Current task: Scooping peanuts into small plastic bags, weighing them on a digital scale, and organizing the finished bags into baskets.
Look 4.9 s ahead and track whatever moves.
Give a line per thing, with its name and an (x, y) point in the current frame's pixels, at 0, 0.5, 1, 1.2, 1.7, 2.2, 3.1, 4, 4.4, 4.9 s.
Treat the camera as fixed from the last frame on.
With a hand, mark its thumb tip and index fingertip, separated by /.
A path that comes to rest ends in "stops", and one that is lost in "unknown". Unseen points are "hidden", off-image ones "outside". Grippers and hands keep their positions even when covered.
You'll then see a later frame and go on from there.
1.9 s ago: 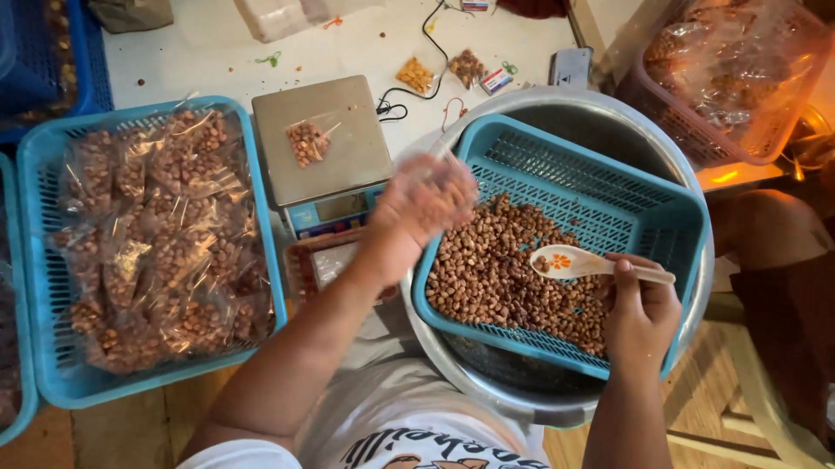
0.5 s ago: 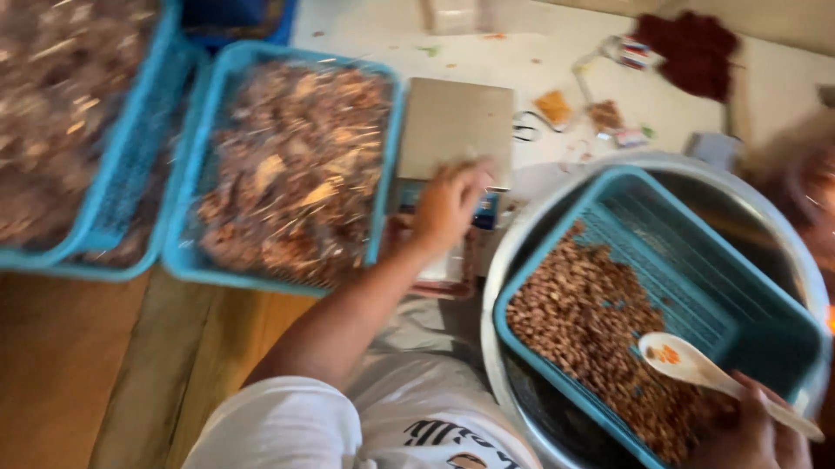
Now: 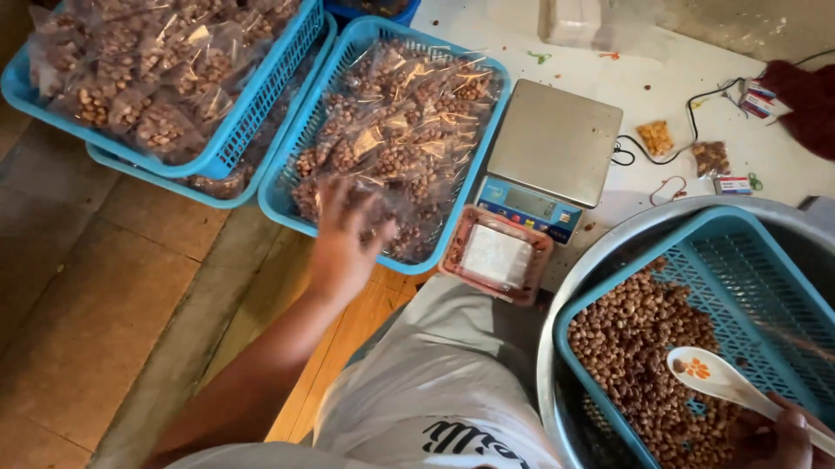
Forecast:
white plastic spoon with orange flower: (733, 387) (706, 448) (667, 366) (682, 362) (717, 396) (817, 421) (679, 428) (711, 376) (777, 364) (796, 395)
small clear peanut bag: hidden hidden hidden hidden (584, 274) (658, 361) (559, 169) stops
small clear peanut bag: hidden hidden hidden hidden hidden hidden hidden (627, 266) (725, 352) (689, 291)
left hand: (394, 224)/(380, 193) (439, 229)/(414, 182) (492, 287)/(497, 266) (505, 255)/(507, 249) (603, 272)/(633, 279) (667, 390)/(672, 369) (566, 218)/(585, 182) (598, 267)/(593, 267) (655, 379)/(662, 355) (649, 304)/(649, 316)
right hand: (792, 410)/(774, 400) outside (675, 358)/(649, 371) (716, 371)/(702, 366) (753, 406)/(737, 398) outside (703, 429)/(697, 440) (745, 379)/(730, 380) (775, 373)/(777, 363) outside/(822, 401)

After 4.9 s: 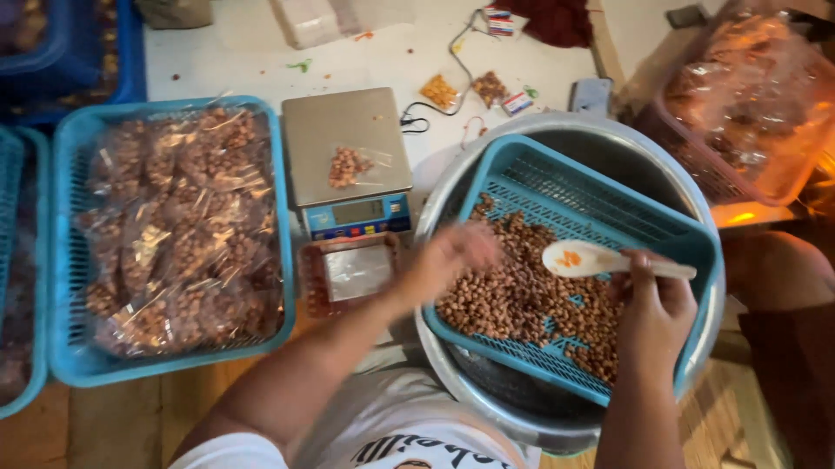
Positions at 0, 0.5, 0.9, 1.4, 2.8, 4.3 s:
white plastic spoon with orange flower: (611, 262) (555, 281) (581, 274) (613, 275) (580, 314) (575, 317)
small clear peanut bag: (354, 167) (346, 170) (442, 226) (509, 306) (520, 290) hidden
small clear peanut bag: (472, 248) (339, 138) (343, 147) (343, 147) (343, 147) (326, 156)
left hand: (482, 251)/(485, 263) (377, 190)/(370, 168) (458, 234)/(463, 214) (515, 330)/(528, 288) (525, 280)/(539, 266) (365, 158)/(364, 156)
right hand: (640, 257)/(627, 256) (577, 281)/(568, 279) (606, 275)/(596, 270) (647, 277)/(632, 273) (595, 311)/(583, 311) (599, 315)/(589, 314)

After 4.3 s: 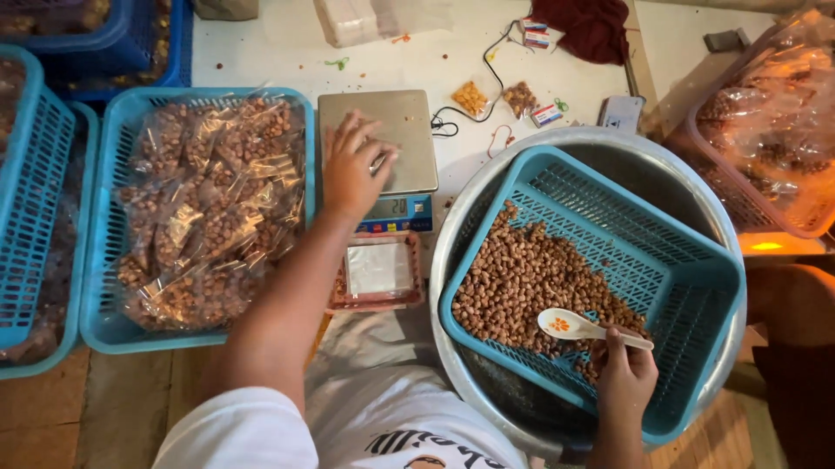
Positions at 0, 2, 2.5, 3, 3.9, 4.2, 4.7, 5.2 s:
white plastic spoon with orange flower: (590, 330) hidden hidden hidden (581, 288) (636, 264) (587, 232) (558, 285)
small clear peanut bag: (363, 146) (229, 271) (113, 314) hidden hidden hidden hidden hidden
small clear peanut bag: hidden hidden hidden hidden (396, 242) (531, 286) (507, 233) (385, 160)
left hand: (394, 154)/(393, 152) (306, 218)/(286, 198) (207, 297)/(151, 271) (259, 257)/(227, 232) (408, 232)/(418, 243) (536, 310)/(536, 288) (496, 231)/(515, 218) (409, 191)/(403, 158)

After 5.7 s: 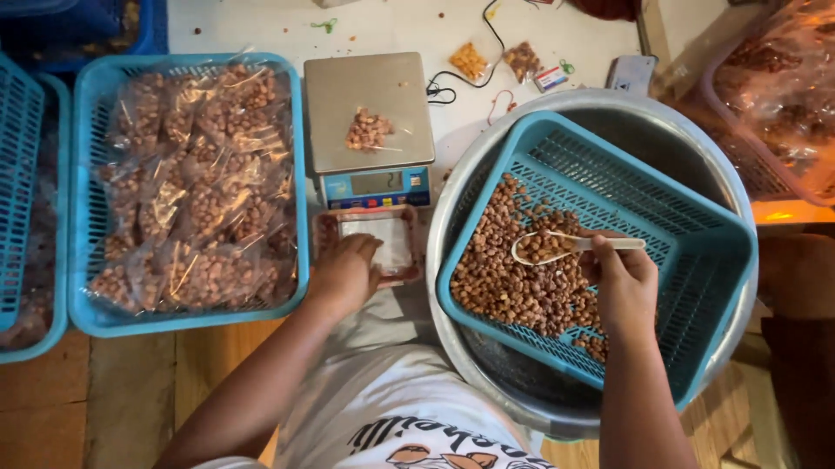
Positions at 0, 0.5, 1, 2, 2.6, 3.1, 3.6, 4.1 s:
white plastic spoon with orange flower: (571, 245) (623, 224) (672, 250) (637, 301) (610, 319) (598, 316) stops
small clear peanut bag: (373, 130) (373, 130) (373, 130) (457, 174) (525, 258) (527, 268) (522, 281) (351, 106)
small clear peanut bag: hidden (507, 241) (556, 256) (353, 100) (353, 100) (353, 100) (353, 100) (333, 107)
left hand: (382, 272)/(380, 243) (503, 260)/(504, 249) (538, 267)/(549, 251) (441, 159)/(445, 160) (520, 242)/(528, 234) (532, 252)/(532, 254) (533, 246)/(544, 256) (396, 126)/(358, 78)
right hand: (596, 238)/(585, 237) (653, 223)/(640, 221) (697, 272)/(685, 255) (663, 312)/(656, 303) (630, 327)/(624, 318) (621, 324)/(613, 317) (621, 325)/(614, 317) (627, 327)/(622, 320)

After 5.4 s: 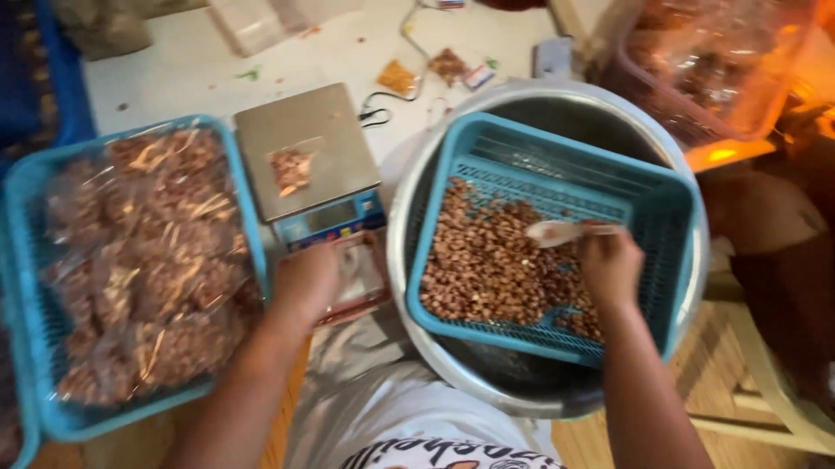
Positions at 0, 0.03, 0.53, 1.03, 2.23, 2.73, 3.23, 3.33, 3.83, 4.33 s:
white plastic spoon with orange flower: (570, 232) (564, 235) (513, 260) (606, 213) (611, 271) (596, 264) (584, 258) (585, 257) (496, 175) (511, 234)
small clear peanut bag: (292, 168) (292, 168) (292, 168) (292, 168) (287, 166) (58, 134) (111, 181) (99, 177) hidden hidden
small clear peanut bag: hidden hidden (341, 252) (498, 259) (282, 133) stops
left hand: (354, 262)/(341, 261) (354, 275)/(346, 269) (341, 253)/(348, 252) (499, 282)/(499, 259) (330, 172)/(303, 161) (65, 116)/(69, 126) (134, 159)/(125, 155) (136, 156)/(117, 160) (356, 286)/(344, 269) (342, 247)/(348, 240)
right hand: (591, 235)/(587, 232) (580, 238)/(576, 235) (535, 249)/(527, 254) (639, 210)/(622, 202) (639, 263)/(628, 261) unknown

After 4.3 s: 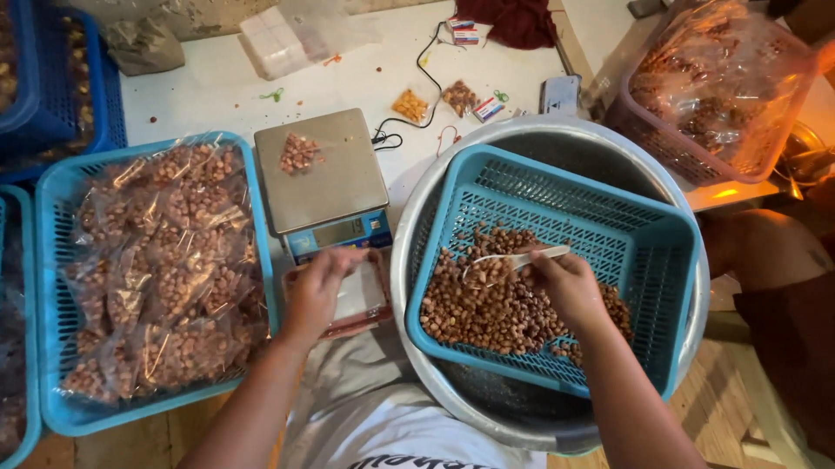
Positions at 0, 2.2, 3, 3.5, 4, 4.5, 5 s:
white plastic spoon with orange flower: (511, 263) (580, 266) (535, 272) (560, 249) (603, 288) (574, 292) (591, 310)
small clear peanut bag: (300, 152) (93, 179) hidden hidden hidden hidden hidden
small clear peanut bag: (346, 267) (297, 185) (297, 185) (297, 185) (297, 185) (308, 215) (455, 292)
small clear peanut bag: hidden hidden (344, 276) (482, 282) (353, 149) (286, 151) (286, 151)
left hand: (346, 266)/(354, 259) (138, 168)/(81, 158) (336, 272)/(349, 270) (495, 307)/(494, 279) (364, 141)/(374, 145) (324, 205)/(323, 201) (462, 275)/(472, 252)
right hand: (535, 252)/(528, 252) (616, 277)/(611, 282) (547, 264)/(533, 269) (582, 251)/(573, 262) (645, 299)/(631, 299) (608, 294)/(597, 289) (623, 316)/(613, 309)

